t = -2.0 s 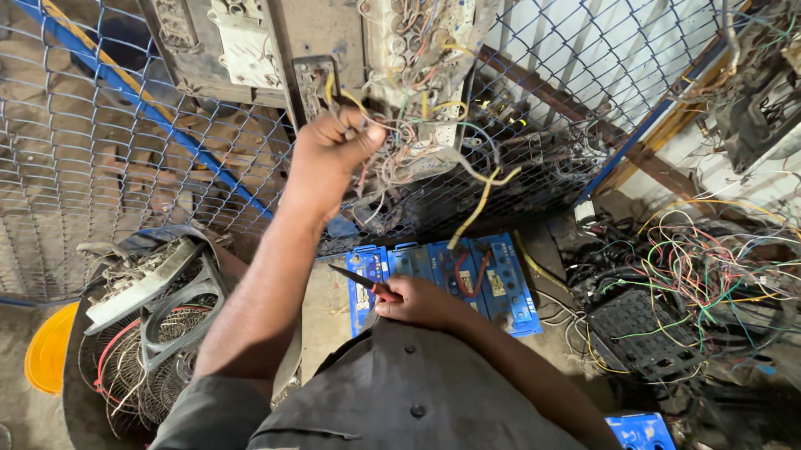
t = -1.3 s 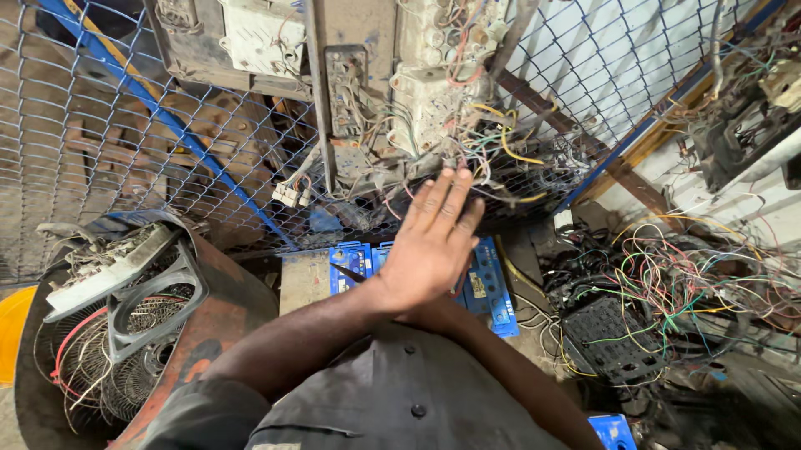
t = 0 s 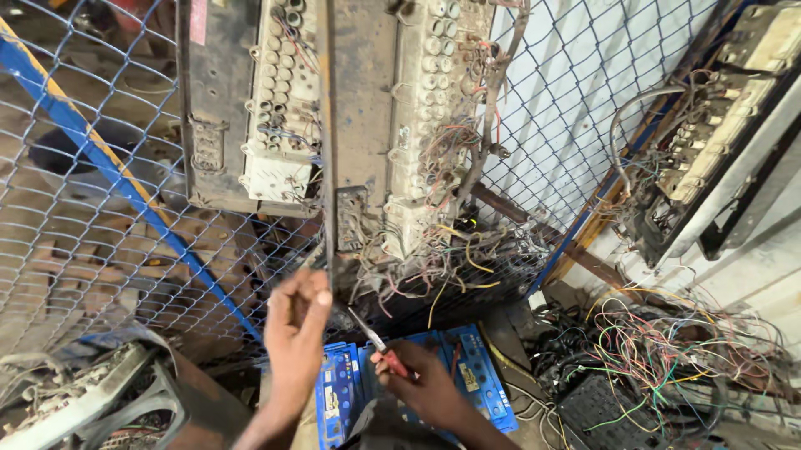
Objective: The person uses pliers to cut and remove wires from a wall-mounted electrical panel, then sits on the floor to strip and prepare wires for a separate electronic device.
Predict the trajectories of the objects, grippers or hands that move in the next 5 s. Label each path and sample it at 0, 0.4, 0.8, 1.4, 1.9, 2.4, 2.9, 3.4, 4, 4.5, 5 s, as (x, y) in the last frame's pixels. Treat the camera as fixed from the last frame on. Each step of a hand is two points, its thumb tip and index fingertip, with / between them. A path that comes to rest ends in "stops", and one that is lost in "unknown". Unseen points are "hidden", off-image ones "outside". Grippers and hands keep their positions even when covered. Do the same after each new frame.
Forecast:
red-handled long-nose pliers: (386, 352) (323, 367) (389, 308) (379, 290) (385, 273) (385, 266) (358, 255) (356, 255) (355, 259) (361, 256) (373, 255)
tangle of thin multicoloured wires: (453, 150) (453, 150) (453, 150) (449, 146) (440, 144) (448, 140) (448, 143) (446, 137) (452, 114) (452, 112) (446, 118)
left hand: (324, 296)/(314, 273) (313, 302)/(322, 298) (404, 231)/(393, 209) (428, 233)/(423, 194) (437, 210)/(422, 190) (441, 206)/(438, 188) (419, 186)/(384, 171) (417, 188)/(383, 174) (409, 190)/(382, 184) (412, 190)/(384, 189) (427, 183)/(397, 186)
right hand: (383, 381)/(378, 364) (365, 367)/(371, 345) (457, 133)/(438, 124) (434, 154)/(432, 144) (437, 150)/(439, 150) (446, 165)/(446, 161) (430, 180)/(435, 165) (434, 185)/(431, 177) (436, 184)/(430, 171) (433, 181)/(431, 175) (442, 170)/(441, 169)

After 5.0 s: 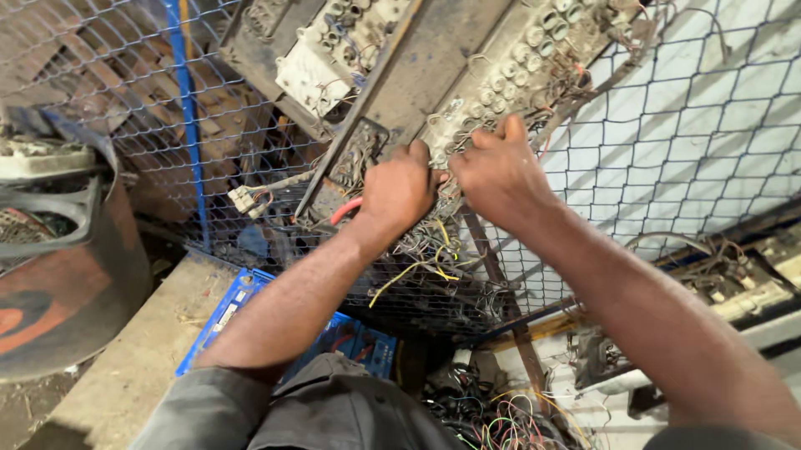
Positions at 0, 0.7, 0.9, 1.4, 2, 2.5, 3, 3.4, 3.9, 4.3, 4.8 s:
red-handled long-nose pliers: (352, 206) (338, 218) (335, 215) (422, 223) (501, 263) (494, 237) (544, 151) (567, 126) (573, 138) (544, 213) (479, 242)
wire with black connector: hidden (517, 196) (535, 213) hidden hidden hidden hidden hidden hidden hidden hidden
tangle of thin multicoloured wires: (501, 127) (494, 136) (494, 136) (494, 136) (478, 135) (465, 126) (451, 131) (455, 138) (482, 138) (478, 140) (465, 149)
left hand: (443, 177)/(416, 161) (435, 171)/(412, 150) (431, 164)/(417, 148) (477, 124)/(469, 139) (479, 157)/(463, 133) (457, 119)/(454, 113) (449, 173)/(442, 169) (444, 189)/(440, 179) (468, 132)/(466, 126) (471, 140)/(454, 128) (454, 212)/(465, 171)
right hand: (464, 171)/(464, 170) (532, 194)/(534, 189) (566, 186)/(560, 183) (420, 299)/(437, 257) (466, 298)/(462, 288) (487, 265)/(460, 257) (506, 161)/(502, 155) (535, 136)/(526, 139) (537, 145)/(537, 138) (499, 222)/(507, 212) (462, 281)/(456, 257)

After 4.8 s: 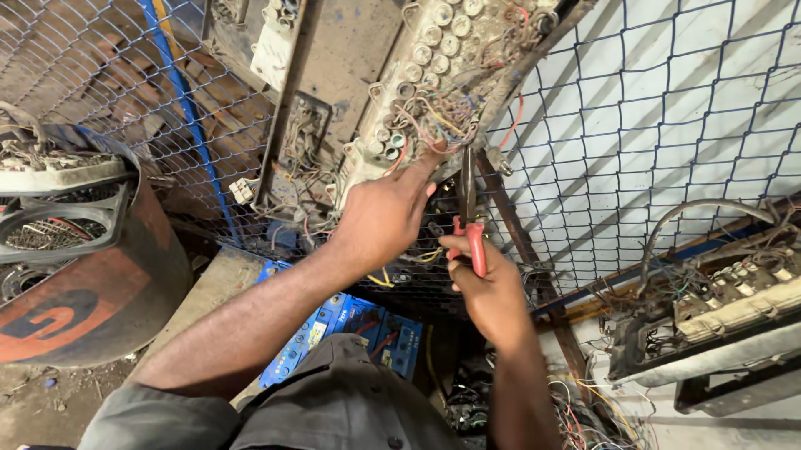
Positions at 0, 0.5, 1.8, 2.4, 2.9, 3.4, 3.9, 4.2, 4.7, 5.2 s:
red-handled long-nose pliers: (468, 222) (468, 213) (466, 196) (497, 213) (486, 221) (465, 187) (500, 209) (492, 208) (452, 223) (449, 195)
tangle of thin multicoloured wires: (444, 119) (457, 110) (460, 108) (474, 117) (476, 111) (478, 105) (484, 110) (486, 108) (482, 107) (471, 93)
left hand: (430, 191)/(438, 143) (422, 130)/(436, 111) (437, 135)/(438, 129) (442, 100)/(442, 100) (453, 134)/(439, 107) (468, 92)/(450, 90) (459, 89)/(451, 90) (452, 105)/(465, 85) (451, 113)/(451, 92) (439, 106)/(439, 90)
right hand: (451, 266)/(444, 241) (459, 259)/(446, 243) (456, 236)/(445, 220) (497, 252)/(494, 231) (475, 272)/(465, 243) (451, 236)/(441, 206) (495, 249)/(503, 234) (484, 251)/(476, 235) (447, 272)/(431, 244) (439, 239)/(429, 213)

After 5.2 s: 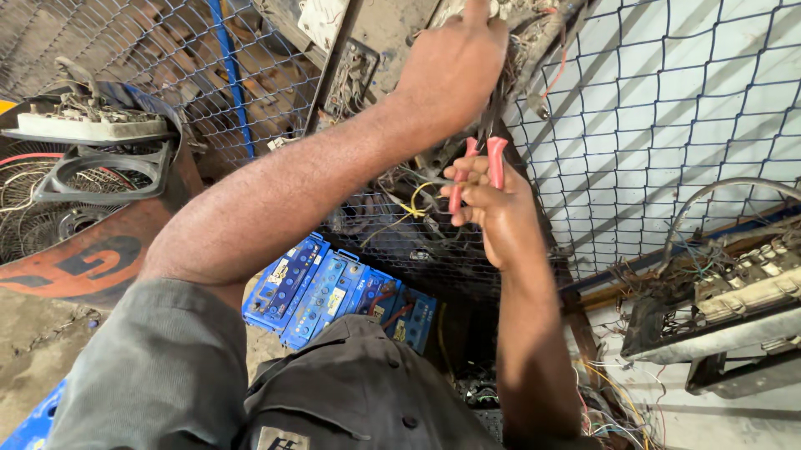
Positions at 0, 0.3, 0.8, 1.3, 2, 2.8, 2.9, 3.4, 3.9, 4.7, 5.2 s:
red-handled long-nose pliers: (482, 150) (490, 142) (516, 135) (517, 170) (500, 171) (496, 129) (494, 130) (490, 145) (486, 132) (490, 127) (524, 113)
tangle of thin multicoloured wires: (511, 53) (510, 52) hidden hidden (500, 57) (490, 59) (490, 57) (491, 53) (486, 54) (481, 53) (489, 59)
left hand: (479, 61)/(481, 45) (481, 56)/(485, 38) (517, 67)/(512, 51) (503, 58)/(509, 49) (481, 84)/(484, 42) (492, 119)/(470, 97) (489, 121)/(472, 96) (491, 73)/(502, 53) (489, 93)/(480, 71) (497, 121)/(472, 103) (520, 90)/(510, 81)
right hand: (469, 192)/(461, 168) (479, 187)/(471, 168) (489, 161)/(502, 151) (507, 182)/(506, 184) (508, 230)/(475, 201) (491, 175)/(470, 147) (485, 174)/(467, 146) (485, 196)/(464, 162) (474, 171)/(463, 143) (503, 143)/(479, 155) (530, 108)/(505, 118)

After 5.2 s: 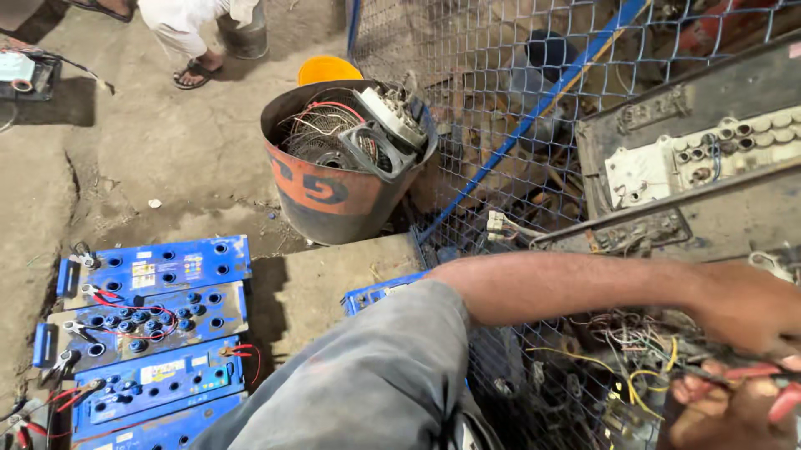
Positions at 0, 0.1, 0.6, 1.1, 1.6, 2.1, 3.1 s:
red-handled long-nose pliers: (766, 381) (765, 383) (676, 418) (677, 445) outside (619, 281) (587, 215)
short grey wire piece: hidden hidden hidden hidden (684, 297) (685, 298) (741, 266)
left hand: (796, 365)/(784, 345) (797, 367)/(794, 346) (751, 310)/(778, 306) (733, 275)/(761, 273) (654, 258)/(674, 254) (689, 240)/(696, 247) (738, 250)/(722, 221)
right hand: (781, 384)/(734, 365) (778, 386)/(726, 363) (645, 429)/(632, 403) (632, 447)/(632, 427) outside outside (796, 366)/outside

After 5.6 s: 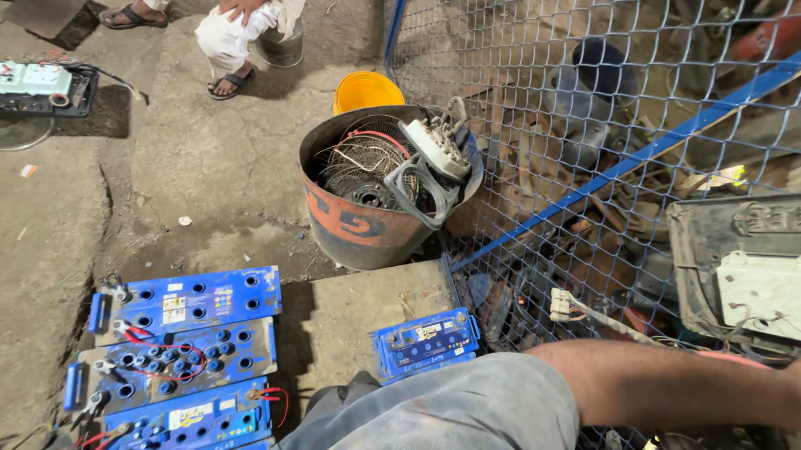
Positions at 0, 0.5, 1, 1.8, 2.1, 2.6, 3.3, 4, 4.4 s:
red-handled long-nose pliers: hidden hidden (720, 335) (675, 369) (675, 371) (674, 380) outside outside outside

